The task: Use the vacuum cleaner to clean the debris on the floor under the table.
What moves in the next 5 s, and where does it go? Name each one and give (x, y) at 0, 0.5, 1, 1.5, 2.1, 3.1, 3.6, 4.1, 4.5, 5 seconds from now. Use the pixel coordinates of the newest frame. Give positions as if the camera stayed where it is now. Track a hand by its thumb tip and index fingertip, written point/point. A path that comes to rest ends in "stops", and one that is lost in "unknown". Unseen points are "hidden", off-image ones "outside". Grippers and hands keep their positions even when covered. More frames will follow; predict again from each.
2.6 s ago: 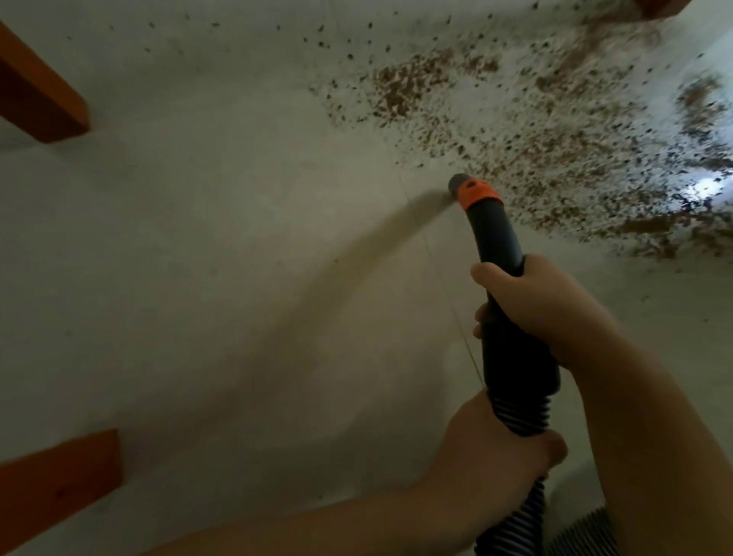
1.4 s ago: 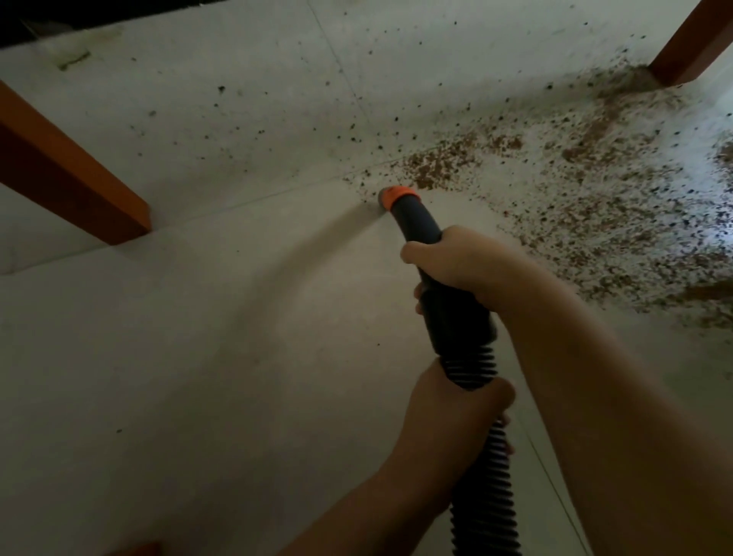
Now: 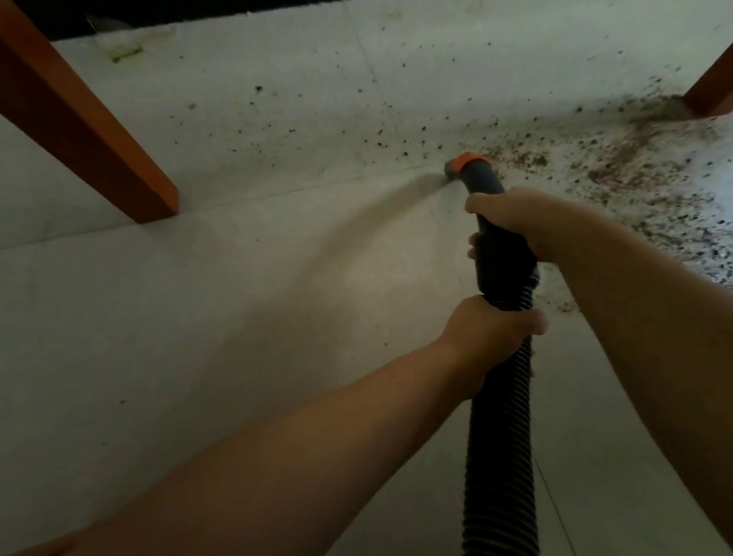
black vacuum hose with orange-banded nozzle: (504, 271) (441, 238) (466, 203) (413, 200) (303, 190) (337, 258) (530, 261) (610, 255) (560, 264) (629, 292)
left hand: (541, 333)/(530, 333) (477, 288)/(468, 285) (495, 248)/(484, 251) (444, 243)/(438, 246) (341, 230)/(340, 235) (382, 300)/(380, 308) (570, 325)/(560, 333) (654, 319)/(638, 321) (594, 323)/(582, 329) (668, 358)/(639, 357)
right hand: (460, 209)/(476, 220) (399, 183)/(416, 193) (427, 154)/(440, 172) (374, 154)/(390, 168) (253, 159)/(273, 167) (278, 214)/(302, 218) (484, 196)/(497, 214) (574, 181)/(570, 204) (536, 189)/(535, 215) (627, 210)/(610, 234)

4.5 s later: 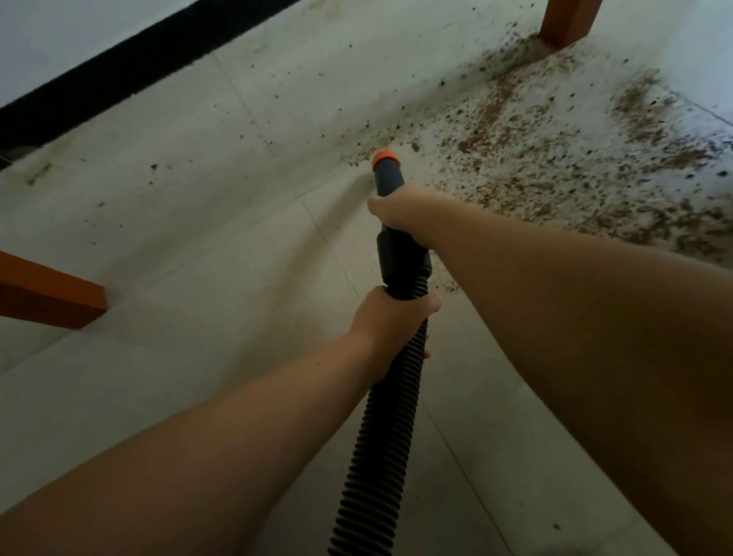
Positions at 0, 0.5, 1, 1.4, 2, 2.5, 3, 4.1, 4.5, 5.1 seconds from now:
black vacuum hose with orange-banded nozzle: (404, 261) (462, 270) (415, 303) (412, 339) (426, 327) (353, 296) (348, 355) (455, 412) (422, 415) (457, 434)
left hand: (439, 309)/(428, 318) (490, 327)/(477, 329) (443, 364)/(431, 371) (438, 411)/(422, 412) (449, 398)/(435, 400) (376, 348)/(368, 348) (357, 424)/(339, 429) (461, 511)/(434, 496) (429, 519)/(399, 507) (455, 546)/(425, 528)
right hand: (366, 200)/(386, 218) (442, 196)/(451, 215) (392, 232)/(404, 251) (398, 267)/(410, 280) (407, 251)/(422, 266) (337, 226)/(351, 243) (354, 282)/(373, 288) (471, 324)/(483, 334) (434, 331)/(452, 342) (471, 351)/(492, 357)

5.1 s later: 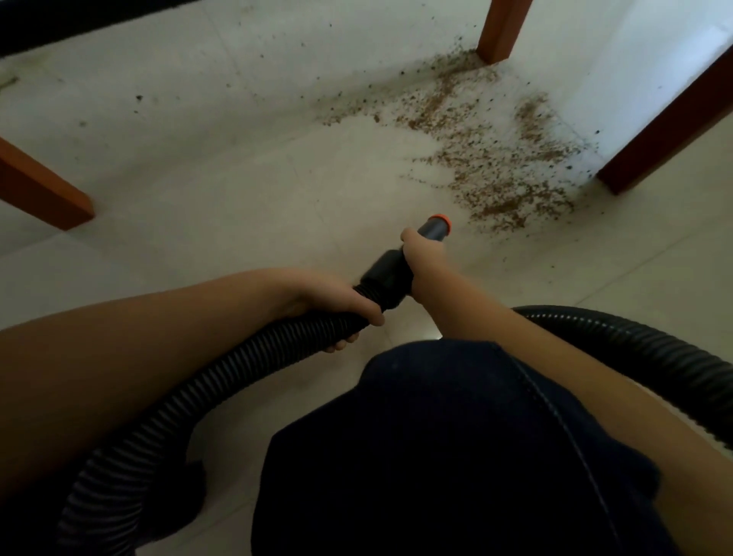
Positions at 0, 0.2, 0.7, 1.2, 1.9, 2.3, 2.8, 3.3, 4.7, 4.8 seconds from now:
black vacuum hose with orange-banded nozzle: (386, 280) (437, 292) (496, 300) (437, 259) (473, 271) (462, 258) (532, 276) (478, 251) (589, 298) (593, 291)
left hand: (379, 323)/(363, 322) (422, 334)/(405, 331) (475, 337)/(457, 331) (432, 303)/(415, 299) (472, 312)/(457, 305) (464, 298)/(445, 298) (528, 319)/(515, 313) (485, 291)/(471, 293) (574, 331)/(556, 326) (578, 323)/(560, 318)
right hand: (399, 235)/(412, 250) (457, 248)/(463, 265) (520, 263)/(524, 282) (447, 212)/(450, 232) (483, 224)/(489, 237) (470, 209)/(476, 224) (537, 233)/(544, 248) (472, 199)/(479, 219) (607, 255)/(611, 272) (611, 249)/(616, 267)

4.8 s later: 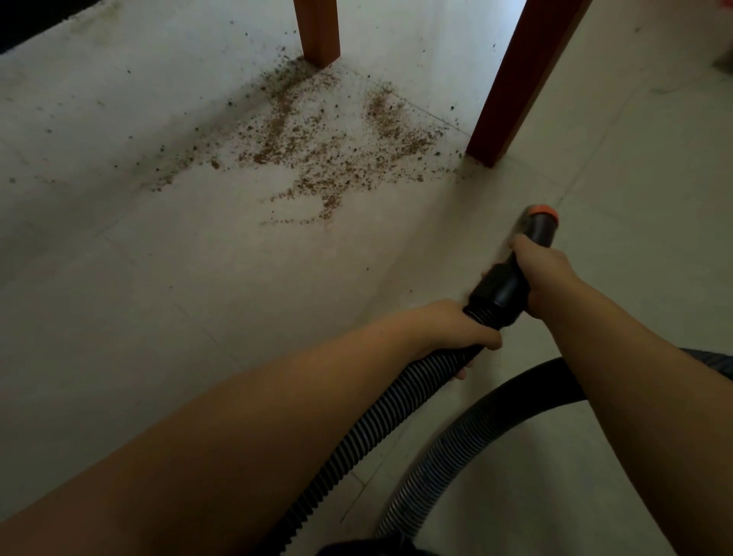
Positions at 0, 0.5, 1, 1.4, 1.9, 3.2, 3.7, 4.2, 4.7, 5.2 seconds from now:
black vacuum hose with orange-banded nozzle: (499, 295) (458, 238) (448, 260) (419, 264) (401, 331) (337, 316) (294, 317) (346, 288) (301, 269) (353, 263)
left hand: (494, 346)/(476, 341) (454, 284)/(443, 282) (454, 309)/(445, 308) (435, 313)/(423, 315) (419, 393)/(403, 394) (356, 368)/(344, 372) (327, 367)/(315, 376) (370, 337)/(357, 342) (331, 314)/(321, 322) (364, 299)/(350, 303)
right hand: (501, 241)/(514, 253) (450, 189)/(464, 202) (432, 212)/(442, 220) (392, 216)/(405, 222) (369, 273)/(381, 274) (308, 260)/(329, 263) (255, 270)/(271, 274) (315, 238)/(335, 242) (262, 227)/(280, 238) (323, 212)/(348, 220)

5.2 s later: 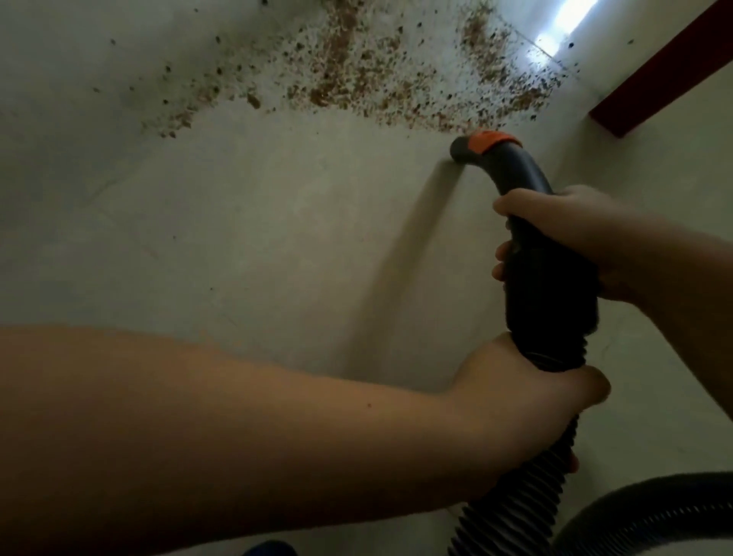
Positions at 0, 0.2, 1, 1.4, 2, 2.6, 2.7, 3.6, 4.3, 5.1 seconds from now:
black vacuum hose with orange-banded nozzle: (551, 300) (511, 288) (532, 272) (501, 239) (515, 192) (578, 178) (574, 165) (586, 143) (569, 136) (591, 115)
left hand: (599, 373)/(573, 375) (547, 366)/(524, 359) (569, 342)/(548, 333) (539, 308)/(520, 300) (551, 254)/(533, 251) (603, 235)/(576, 237) (600, 220)/(575, 221) (608, 191)/(584, 189) (586, 178)/(564, 179) (600, 159)/(580, 162)
right hand: (484, 210)/(502, 218) (467, 200)/(487, 210) (491, 194)/(508, 204) (464, 165)/(479, 174) (479, 127)/(496, 139) (553, 115)/(565, 139) (545, 104)/(559, 124) (567, 88)/(578, 108) (552, 82)/(563, 105) (574, 59)/(581, 92)

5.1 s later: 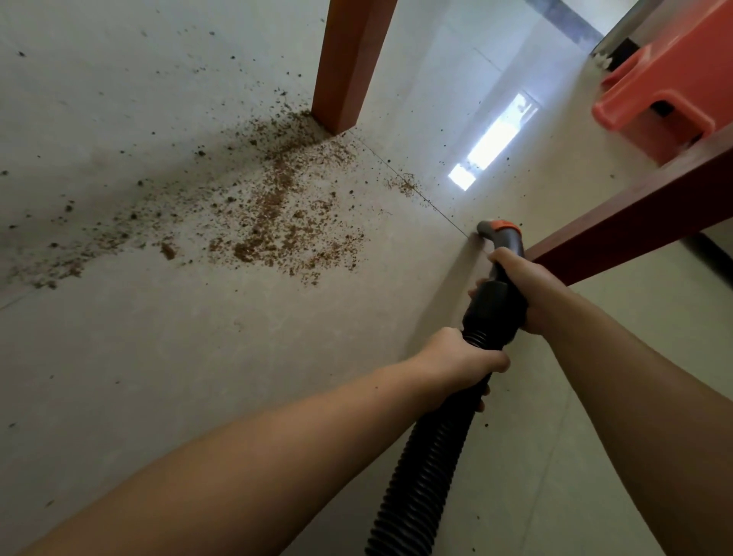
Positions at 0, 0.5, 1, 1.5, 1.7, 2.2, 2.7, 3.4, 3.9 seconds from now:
black vacuum hose with orange-banded nozzle: (495, 312) (437, 284) (415, 251) (418, 300) (402, 308) (387, 445) (376, 485) (364, 341) (327, 467)
left hand: (505, 367)/(489, 358) (459, 334)/(447, 330) (439, 296)/(430, 300) (439, 354)/(426, 355) (433, 369)/(421, 371) (418, 538)/(398, 534) outside (394, 408)/(383, 410) outside
right hand: (479, 259)/(487, 279) (411, 227)/(421, 235) (389, 200)/(404, 209) (393, 244)/(411, 251) (362, 246)/(379, 254) (347, 357)/(365, 353) (312, 381)/(331, 382) (318, 276)/(339, 276) (267, 371)/(289, 368)

